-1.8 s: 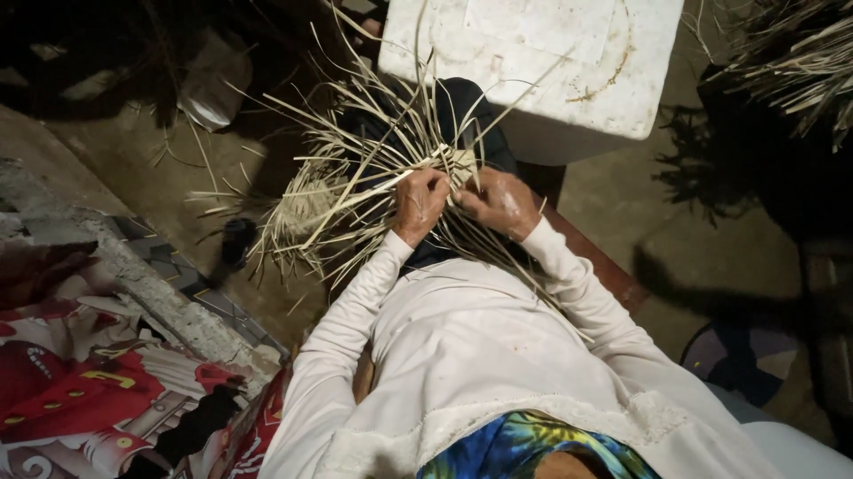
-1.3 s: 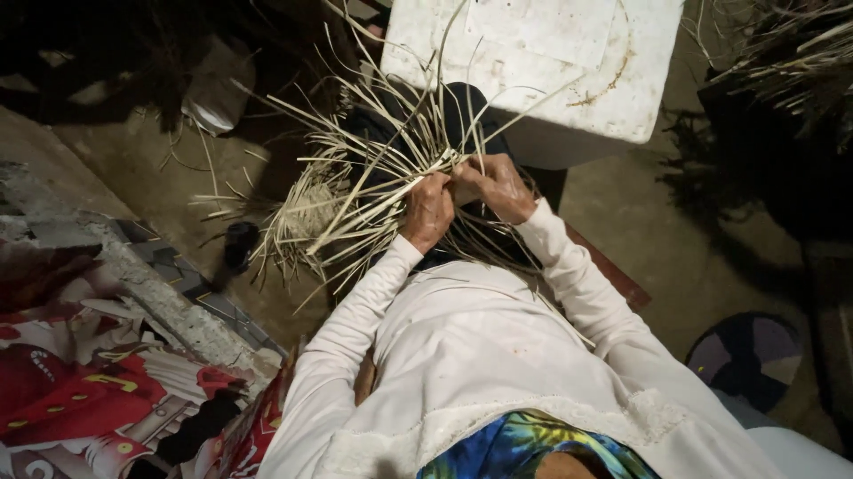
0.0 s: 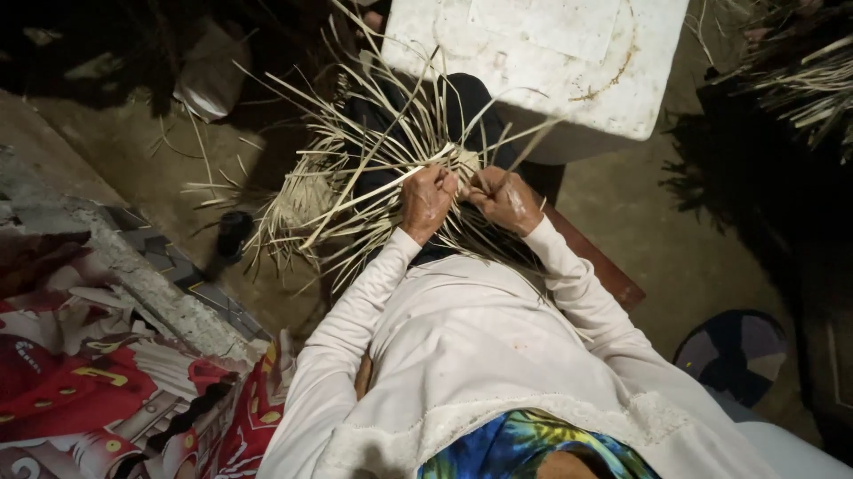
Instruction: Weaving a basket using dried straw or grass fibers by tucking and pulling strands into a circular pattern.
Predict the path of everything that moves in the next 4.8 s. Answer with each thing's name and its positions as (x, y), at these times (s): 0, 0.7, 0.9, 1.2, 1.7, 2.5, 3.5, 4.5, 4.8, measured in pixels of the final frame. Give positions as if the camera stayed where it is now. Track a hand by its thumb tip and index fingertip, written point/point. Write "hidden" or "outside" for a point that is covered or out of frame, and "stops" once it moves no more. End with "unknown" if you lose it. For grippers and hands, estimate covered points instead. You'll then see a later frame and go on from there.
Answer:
partly woven straw basket: (454, 166) (456, 165) (459, 169) (457, 170) (458, 162) (451, 160) (457, 165) (464, 185) (463, 174)
left hand: (453, 174)/(446, 185) (456, 180)/(450, 186) (451, 171)/(439, 193) (450, 171)/(442, 187) (459, 169)/(453, 183) (455, 168)/(449, 163) (452, 174)/(446, 153) (447, 172)/(440, 181) (452, 189)/(442, 184)
right hand: (470, 193)/(478, 193) (473, 161)/(471, 163) (757, 178)/(646, 177) (474, 176)/(472, 169) (469, 191)/(466, 188) (464, 165)/(459, 154) (462, 167)/(473, 164) (493, 185)/(484, 168) (482, 183)/(478, 171)

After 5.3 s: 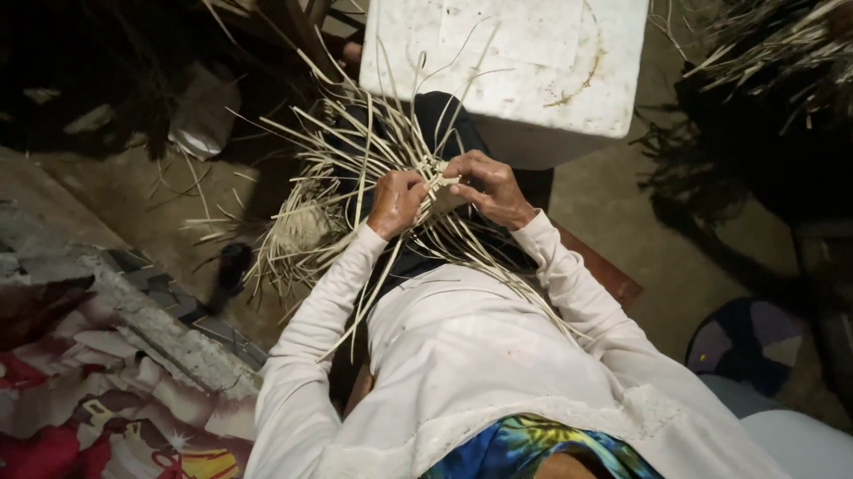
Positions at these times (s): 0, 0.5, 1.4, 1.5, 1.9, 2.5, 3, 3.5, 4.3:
left hand: (424, 177)/(425, 187) (432, 185)/(426, 193) (426, 196)/(434, 178) (427, 195)/(434, 184) (414, 186)/(409, 165) (423, 179)/(422, 181) (420, 177)/(423, 178) (422, 177)/(426, 179) (428, 183)/(430, 180)
right hand: (446, 185)/(443, 173) (437, 188)/(435, 179) (428, 143)/(429, 138) (412, 154)/(413, 148) (451, 168)/(451, 157) (442, 184)/(440, 178) (447, 174)/(448, 160) (437, 190)/(434, 182) (433, 172)/(435, 166)

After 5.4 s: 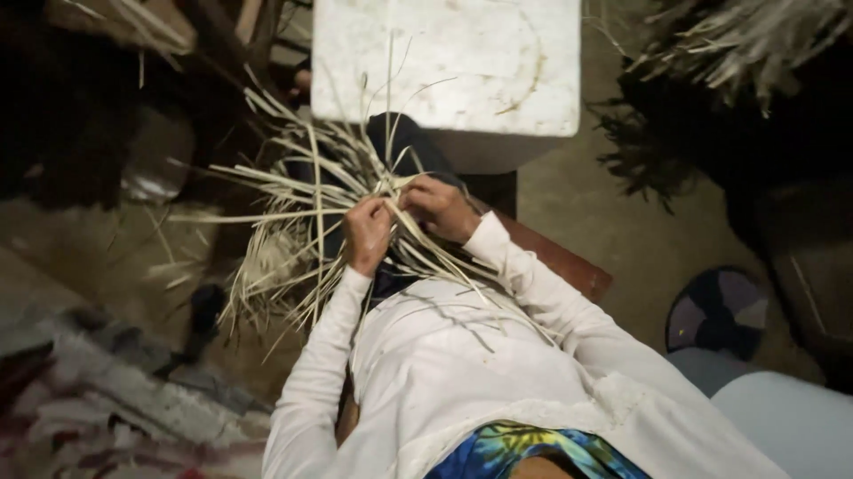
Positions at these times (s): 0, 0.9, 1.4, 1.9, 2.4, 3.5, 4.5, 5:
right hand: (400, 210)/(406, 210) (390, 197)/(400, 193) (404, 212)/(407, 206) (419, 180)/(410, 156) (415, 217)/(422, 212) (399, 208)/(400, 205) (407, 203)/(401, 191) (391, 199)/(389, 192)

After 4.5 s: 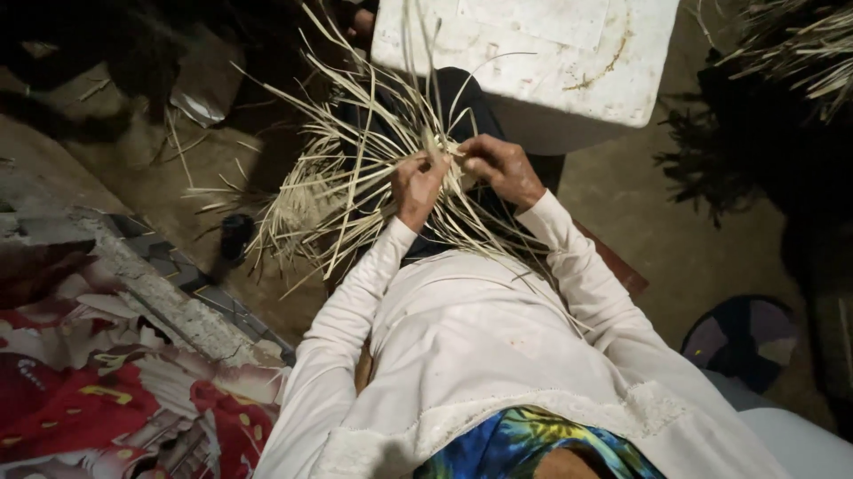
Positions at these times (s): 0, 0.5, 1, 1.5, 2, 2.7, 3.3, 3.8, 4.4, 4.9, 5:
partly woven straw basket: (448, 160) (437, 152) (441, 152) (436, 160) (449, 147) (427, 157) (429, 157) (435, 164) (434, 158) stops
left hand: (448, 153)/(445, 162) (438, 159)/(429, 154) (441, 152)/(439, 148) (430, 157)/(421, 170) (432, 160)/(413, 164) (424, 163)/(424, 158) (422, 161)/(419, 160) (432, 161)/(430, 163) (427, 164)/(428, 169) (436, 160)/(433, 167) (439, 165)/(436, 172)
right hand: (462, 163)/(459, 149) (447, 156)/(447, 147) (444, 154)/(444, 148) (443, 173)/(447, 170) (432, 201)/(427, 192) (431, 161)/(429, 148) (446, 160)/(438, 160) (441, 171)/(439, 173) (432, 143)/(437, 147) (472, 186)/(448, 174) (440, 152)/(441, 157)

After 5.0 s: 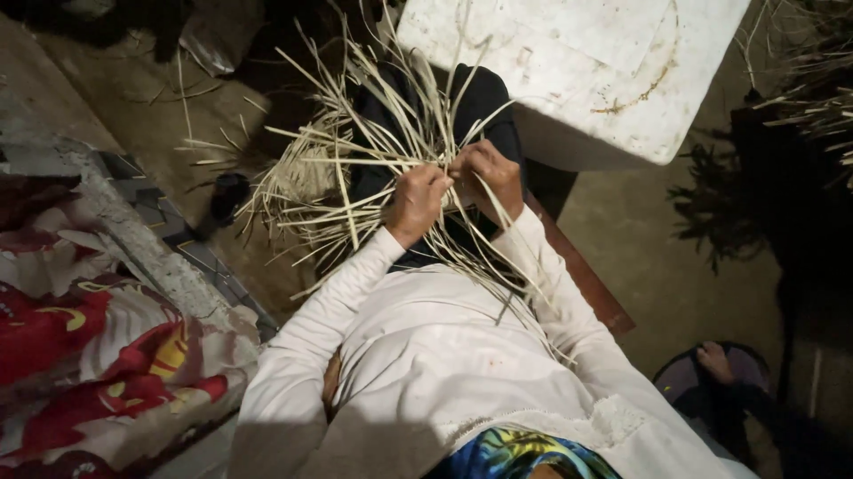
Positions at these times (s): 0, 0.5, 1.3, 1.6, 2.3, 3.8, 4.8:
left hand: (448, 178)/(444, 184) (444, 172)/(450, 173) (450, 176)/(438, 192) (445, 168)/(436, 180) (447, 173)/(443, 168) (428, 169)/(424, 175) (430, 174)/(430, 176)
right hand: (452, 168)/(452, 172) (458, 167)/(455, 163) (456, 149)/(465, 160) (466, 159)/(475, 158) (451, 172)/(450, 164) (469, 173)/(461, 158) (457, 196)/(458, 183)

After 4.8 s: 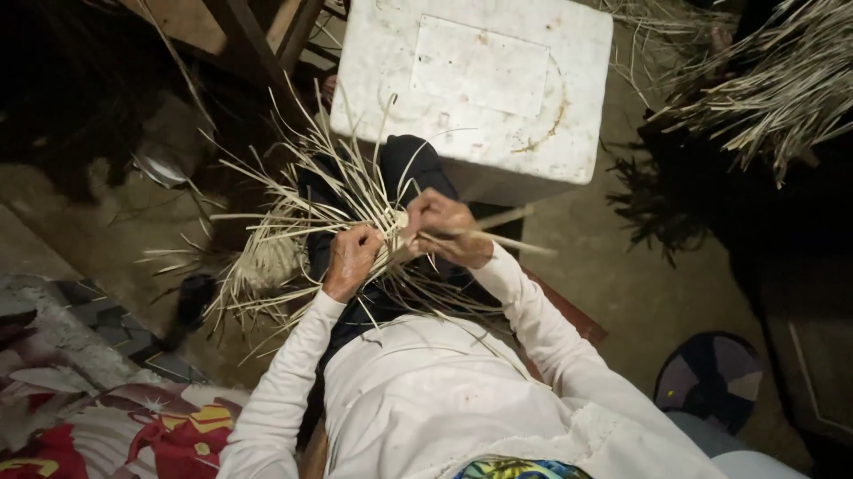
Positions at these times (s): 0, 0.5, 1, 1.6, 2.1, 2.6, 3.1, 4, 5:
left hand: (378, 238)/(379, 239) (383, 238)/(385, 240) (382, 239)/(382, 236) (391, 241)/(386, 249) (385, 239)/(380, 246) (394, 238)/(388, 248) (389, 232)/(389, 241) (391, 231)/(386, 246) (389, 231)/(391, 215)
right hand: (399, 252)/(398, 240) (392, 250)/(397, 243) (372, 235)/(384, 229) (398, 241)/(402, 236) (381, 229)/(386, 226) (391, 240)/(394, 238) (392, 239)/(397, 241) (394, 231)/(395, 224) (396, 233)/(397, 224)

